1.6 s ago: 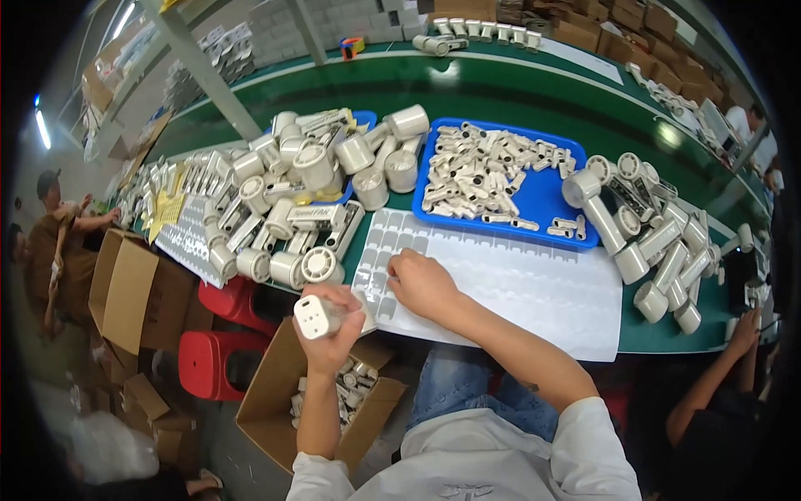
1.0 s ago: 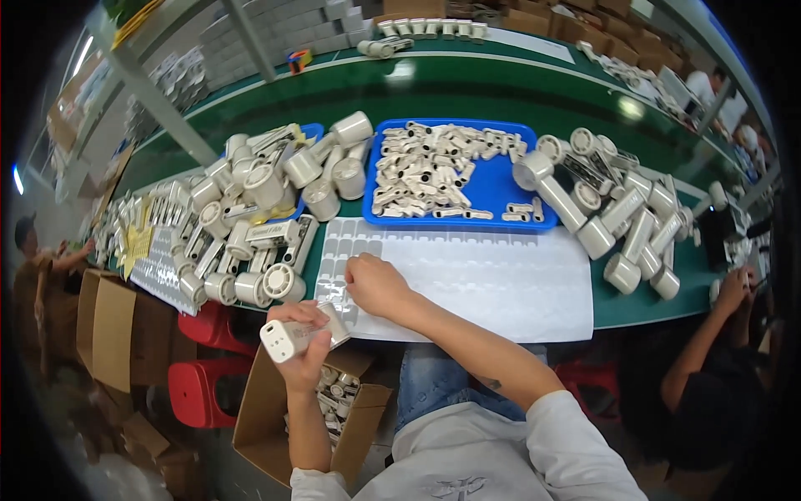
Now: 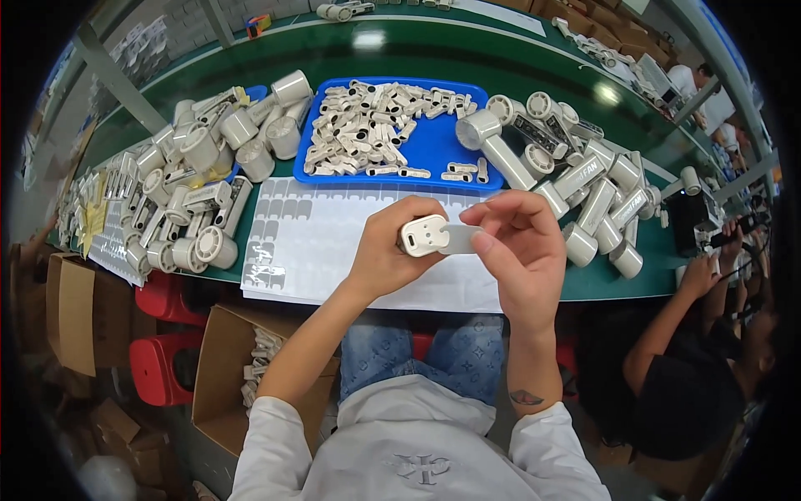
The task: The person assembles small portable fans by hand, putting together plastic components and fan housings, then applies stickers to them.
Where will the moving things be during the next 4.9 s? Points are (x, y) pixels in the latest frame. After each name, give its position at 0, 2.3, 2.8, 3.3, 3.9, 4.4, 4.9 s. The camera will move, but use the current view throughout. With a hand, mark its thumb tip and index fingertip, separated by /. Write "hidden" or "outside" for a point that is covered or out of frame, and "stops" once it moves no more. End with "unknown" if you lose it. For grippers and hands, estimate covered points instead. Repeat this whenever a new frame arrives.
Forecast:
white handheld fan: (423, 235) (425, 255) (425, 255) (426, 255) (428, 253) (358, 222) (158, 123)
grey sticker: (459, 238) (433, 263) (433, 262) (432, 261) (437, 261) (382, 212) (168, 118)
left hand: (453, 252)/(439, 221) (454, 269)/(442, 247) (453, 269)/(442, 246) unknown
right hand: (474, 242)/(490, 200) (445, 267)/(447, 232) unknown

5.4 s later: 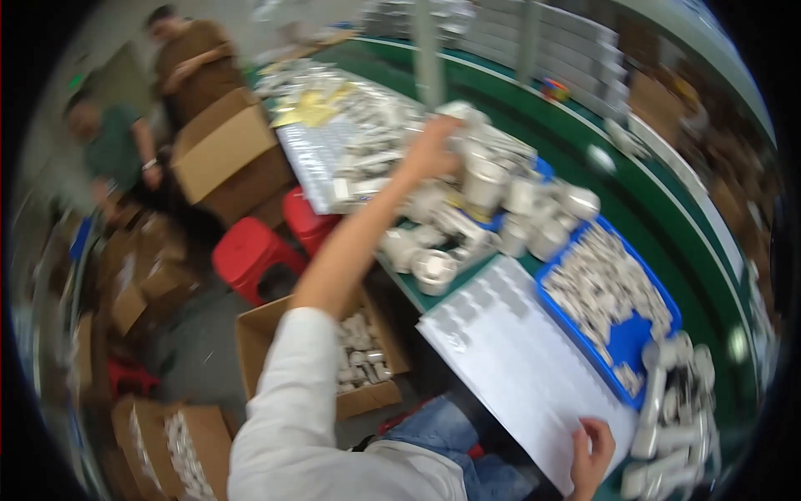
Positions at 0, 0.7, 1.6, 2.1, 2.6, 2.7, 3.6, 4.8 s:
white handheld fan: hidden (648, 360) (537, 350) (542, 383) (533, 380) (528, 378) (401, 350) (424, 353)
left hand: (455, 157)/(462, 126) (503, 171)/(516, 126) (544, 371)/(549, 357) (548, 400)/(551, 388) (538, 394)/(542, 382) (535, 392)/(539, 378) (432, 345)/(419, 335) (456, 352)/(445, 344)
right hand: (579, 433)/(583, 426) (634, 389)/(660, 363) (589, 389)/(592, 380) (581, 378)/(585, 368) (567, 367)/(572, 356) (563, 361)/(567, 350) (472, 330)/(476, 328) (480, 339)/(481, 338)

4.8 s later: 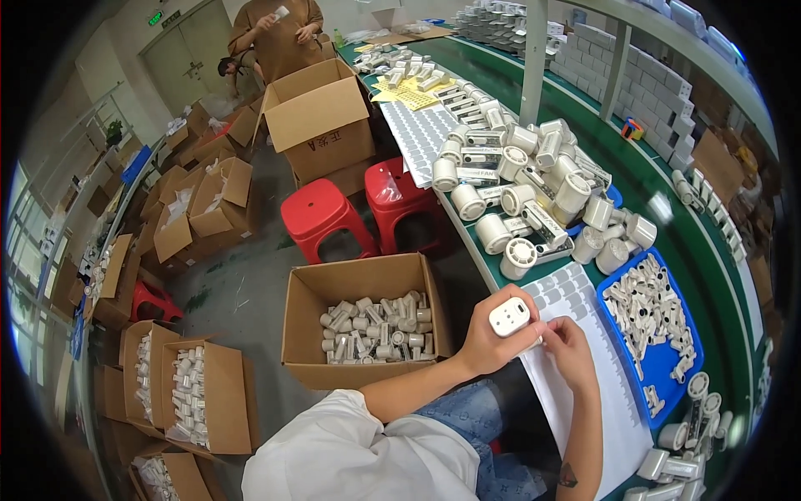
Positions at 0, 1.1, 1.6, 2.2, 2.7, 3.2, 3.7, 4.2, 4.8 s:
white handheld fan: (512, 321) (597, 397) (599, 400) (600, 400) (598, 400) (609, 301) (561, 141) (582, 154) (588, 158)
grey sticker: (544, 336) (618, 411) (612, 406) (605, 407) (599, 408) (614, 303) (564, 142) (585, 159) hidden
left hand: (537, 327)/(531, 317) (602, 423)/(619, 397) (606, 421)/(615, 398) (607, 420)/(615, 398) (599, 418)/(614, 400) (612, 321)/(627, 299) (568, 162)/(580, 138) (582, 162)/(591, 149) (591, 177)/(596, 158)
right hand: (542, 333)/(542, 334) (620, 418)/(640, 406) (611, 416)/(633, 406) unknown

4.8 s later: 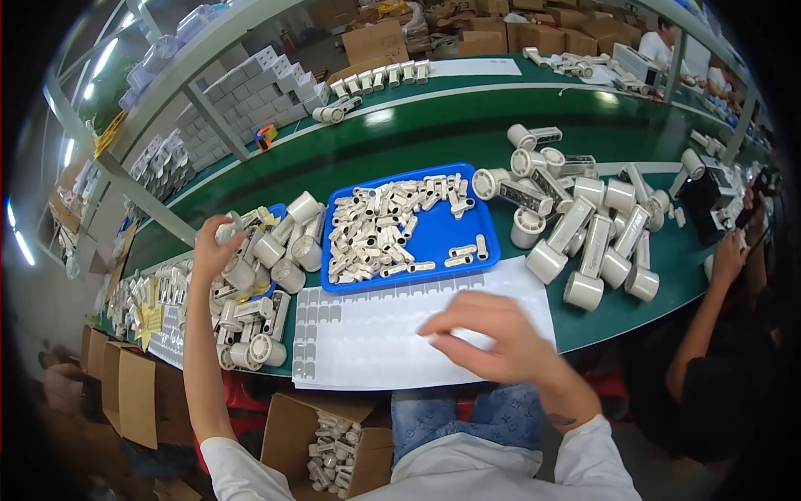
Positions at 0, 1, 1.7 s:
white fan with open handle: (532, 137) (532, 137) (455, 107)
left hand: (242, 237)/(232, 220) (501, 153)/(496, 137) (450, 121)/(432, 110)
right hand: (443, 349)/(430, 339) (613, 139)/(600, 109) (462, 170)/(454, 157)

